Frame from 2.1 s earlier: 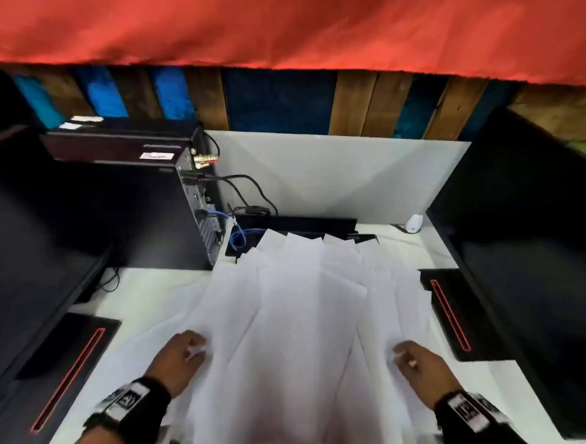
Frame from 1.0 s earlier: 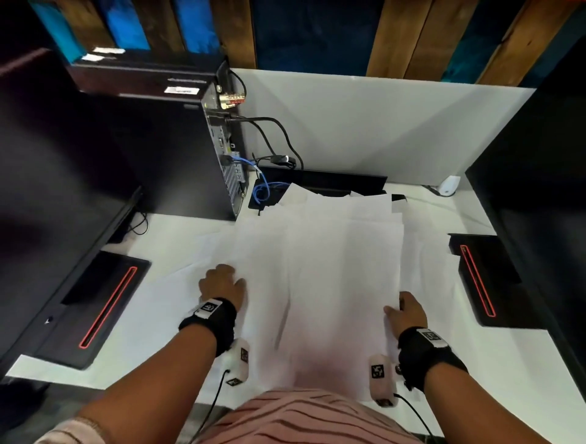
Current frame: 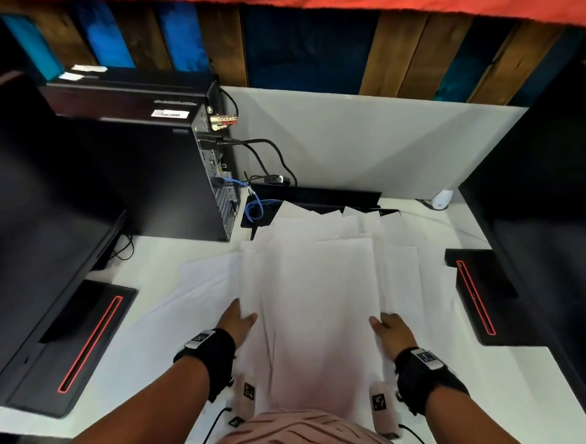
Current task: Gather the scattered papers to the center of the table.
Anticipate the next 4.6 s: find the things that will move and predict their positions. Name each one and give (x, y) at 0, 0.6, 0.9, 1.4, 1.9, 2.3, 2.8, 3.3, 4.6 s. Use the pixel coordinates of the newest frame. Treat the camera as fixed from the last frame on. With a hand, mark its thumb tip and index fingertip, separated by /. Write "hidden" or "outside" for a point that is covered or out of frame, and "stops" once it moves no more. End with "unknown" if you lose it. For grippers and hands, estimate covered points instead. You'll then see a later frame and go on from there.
main stack of white papers: (316, 320) (303, 321) (299, 320) (301, 318) (298, 320) (281, 324) (301, 316) (299, 317) (294, 316)
bunch of white sheets: hidden hidden (393, 281) (390, 299) (449, 205) (388, 216) hidden hidden hidden
bunch of white sheets: hidden hidden hidden hidden hidden hidden (404, 287) (405, 285) (430, 186)
left hand: (254, 314)/(248, 305) (280, 311)/(263, 301) (265, 319)/(254, 301) (259, 318)/(251, 304) (260, 318)/(253, 304) (257, 310)/(247, 302) (275, 316)/(264, 303) (262, 322)/(251, 299) (258, 317)/(245, 303)
right hand: (373, 319)/(373, 320) (368, 327)/(365, 311) (383, 321)/(386, 304) (408, 309)/(417, 307) (520, 224)/(520, 213) (458, 226)/(461, 216) (354, 318)/(353, 297) (389, 299)/(414, 291) (483, 222)/(486, 209)

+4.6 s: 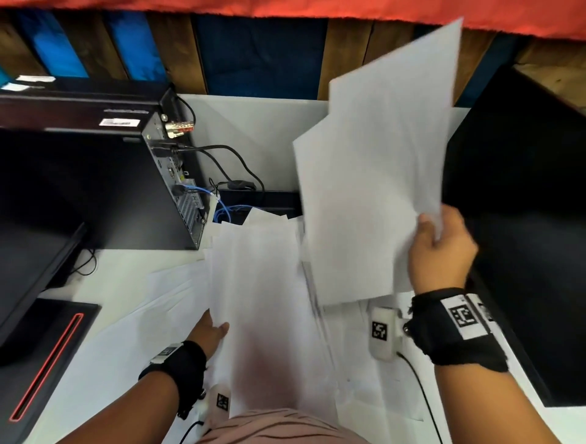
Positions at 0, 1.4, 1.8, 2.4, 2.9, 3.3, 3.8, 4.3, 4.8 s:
main stack of white papers: (266, 320) (273, 323) (276, 326) (235, 312) (272, 321) (271, 325) (273, 327) (239, 323) (272, 325)
bunch of white sheets: hidden (357, 252) (384, 161) (297, 293) hidden hidden hidden hidden hidden
bunch of white sheets: hidden hidden hidden hidden (372, 280) (369, 273) (366, 257) (289, 295) hidden
left hand: (227, 324)/(215, 311) (234, 331)/(224, 311) (232, 330)/(223, 311) (221, 284)/(226, 300) (226, 317)/(212, 312) (234, 323)/(224, 312) (234, 325)/(226, 312) (222, 289)/(225, 300) (233, 331)/(224, 313)
right hand: (427, 215)/(430, 202) (388, 252)/(392, 248) (451, 176)/(457, 171) (347, 226)/(344, 220) (326, 316)/(332, 298) (351, 301)/(368, 293) (413, 254)/(414, 249) (332, 288)/(332, 270) (394, 312)/(416, 313)

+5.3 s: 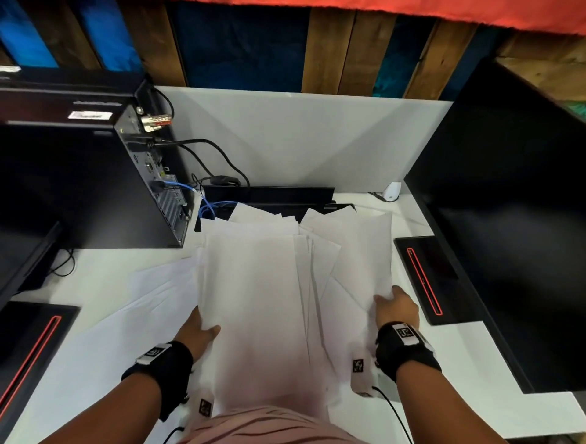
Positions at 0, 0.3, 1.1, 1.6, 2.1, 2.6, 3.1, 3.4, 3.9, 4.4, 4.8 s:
main stack of white papers: (258, 320) (261, 321) (259, 323) (262, 316) (261, 315) (248, 310) (246, 316) (246, 315) (253, 316) (216, 324) (255, 320)
bunch of white sheets: (357, 261) (362, 238) (320, 199) hidden hidden hidden hidden hidden hidden hidden hidden
bunch of white sheets: hidden hidden hidden hidden (331, 273) (325, 273) (321, 273) (319, 273) (363, 168) (266, 295) hidden
left hand: (217, 327)/(204, 304) (217, 327)/(207, 304) (215, 316)/(207, 305) (223, 305)/(210, 301) (223, 325)/(212, 307) (207, 322)/(197, 303) (202, 328)/(191, 311) (203, 328)/(192, 312) (213, 324)/(204, 306) (204, 292)/(207, 301) (217, 321)/(210, 314)
right hand: (380, 297)/(385, 301) (408, 247)/(410, 238) (391, 179)/(391, 169) (313, 293)/(320, 279) (340, 288)/(347, 286) (351, 288)/(351, 287) (318, 289)/(338, 291) (313, 291)/(320, 294) (393, 208)/(392, 203) (310, 275)/(321, 268) (305, 306)/(306, 303)

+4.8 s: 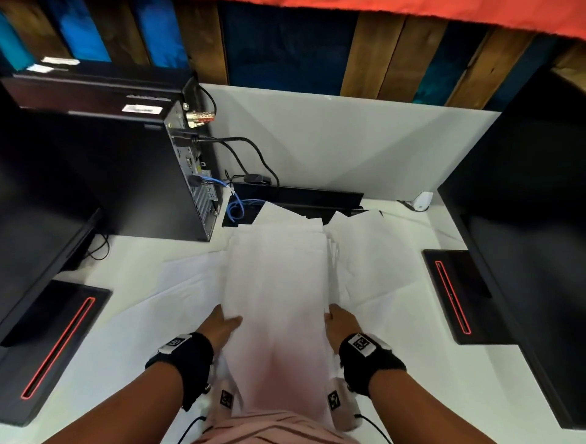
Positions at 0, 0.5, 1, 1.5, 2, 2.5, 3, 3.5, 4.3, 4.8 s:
main stack of white papers: (277, 320) (278, 320) (281, 318) (273, 322) (267, 329) (266, 310) (259, 314) (271, 320) (262, 324) (272, 317)
bunch of white sheets: (374, 258) (378, 254) (389, 231) (406, 170) (293, 294) hidden hidden hidden hidden hidden
bunch of white sheets: hidden hidden hidden hidden (352, 255) (346, 276) (340, 277) (363, 272) (359, 214) (318, 274)
left hand: (240, 318)/(233, 310) (242, 306)/(224, 301) (238, 319)/(229, 307) (239, 313)/(224, 301) (240, 296)/(226, 301) (228, 321)/(218, 302) (218, 329)/(207, 310) (230, 325)/(220, 305) (235, 317)/(229, 306) (254, 322)/(240, 300)
right hand: (329, 312)/(329, 308) (366, 283)/(387, 293) (410, 250)/(409, 252) (454, 184)/(456, 172) (323, 282)/(339, 267) (353, 301)/(371, 293) (338, 304)/(348, 307) (397, 283)/(402, 280) (421, 232)/(421, 222) (315, 314)/(332, 301)

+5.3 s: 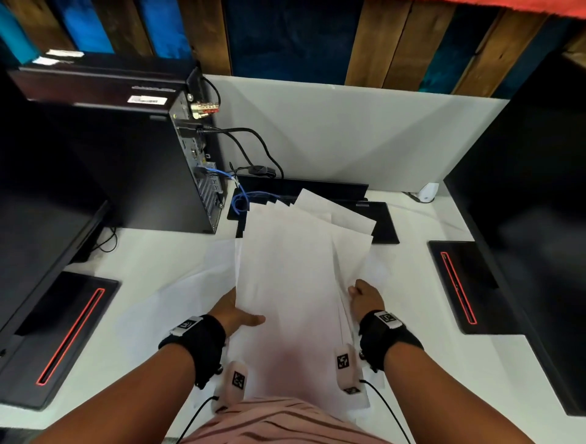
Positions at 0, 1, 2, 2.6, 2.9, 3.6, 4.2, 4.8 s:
main stack of white papers: (291, 307) (335, 298) (335, 310) (343, 308) (351, 349) (330, 307) stops
bunch of white sheets: (209, 284) (243, 292) (242, 275) (282, 186) (325, 271) hidden hidden hidden
bunch of white sheets: (165, 316) (165, 316) (165, 316) (165, 316) (165, 316) (165, 316) (200, 317) (181, 326)
left hand: (274, 322)/(258, 293) (234, 275)/(230, 269) (218, 233)/(216, 229) (221, 178)/(222, 171) (267, 278)/(262, 259) (269, 295)/(277, 282) (213, 288)/(181, 283) (205, 277)/(201, 273)
right hand: (351, 291)/(346, 295) (367, 311)/(377, 307) (365, 321)/(372, 318) (373, 316)/(378, 311) (393, 294)/(384, 304) (356, 325)/(366, 305) (360, 323)/(370, 309) (360, 323)/(371, 310)

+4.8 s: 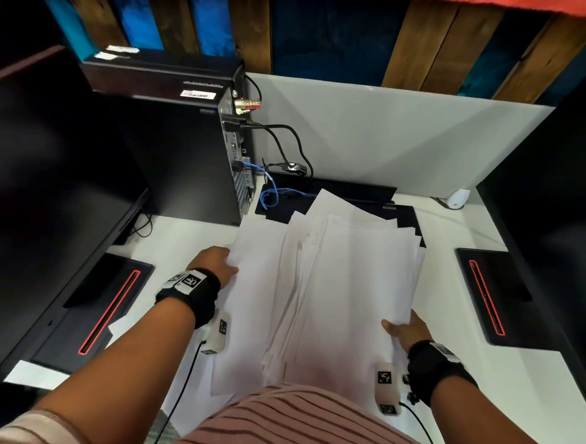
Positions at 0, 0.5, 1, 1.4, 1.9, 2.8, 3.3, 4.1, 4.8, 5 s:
main stack of white papers: (351, 307) (350, 307) (351, 321) (369, 347) (349, 315) (346, 308) (350, 309) (344, 296) (348, 304) (344, 303)
bunch of white sheets: (238, 302) (265, 200) (331, 150) (336, 263) (330, 297) hidden hidden hidden hidden hidden
left hand: (236, 267)/(231, 263) (245, 153)/(245, 136) (258, 123)/(251, 102) (269, 242)/(262, 227) (276, 275)/(273, 275) (302, 255)/(294, 258) (305, 281)/(289, 261) (278, 284)/(268, 277) (281, 306)/(270, 289) (277, 296)/(265, 283)
right hand: (383, 324)/(394, 313) (381, 324)/(393, 313) (385, 324)/(392, 313) (401, 313)/(399, 312) (412, 305)/(408, 314) (412, 296)/(405, 304) (381, 324)/(399, 303) (368, 321)/(382, 314) (399, 313)/(405, 309) (388, 309)/(395, 301)

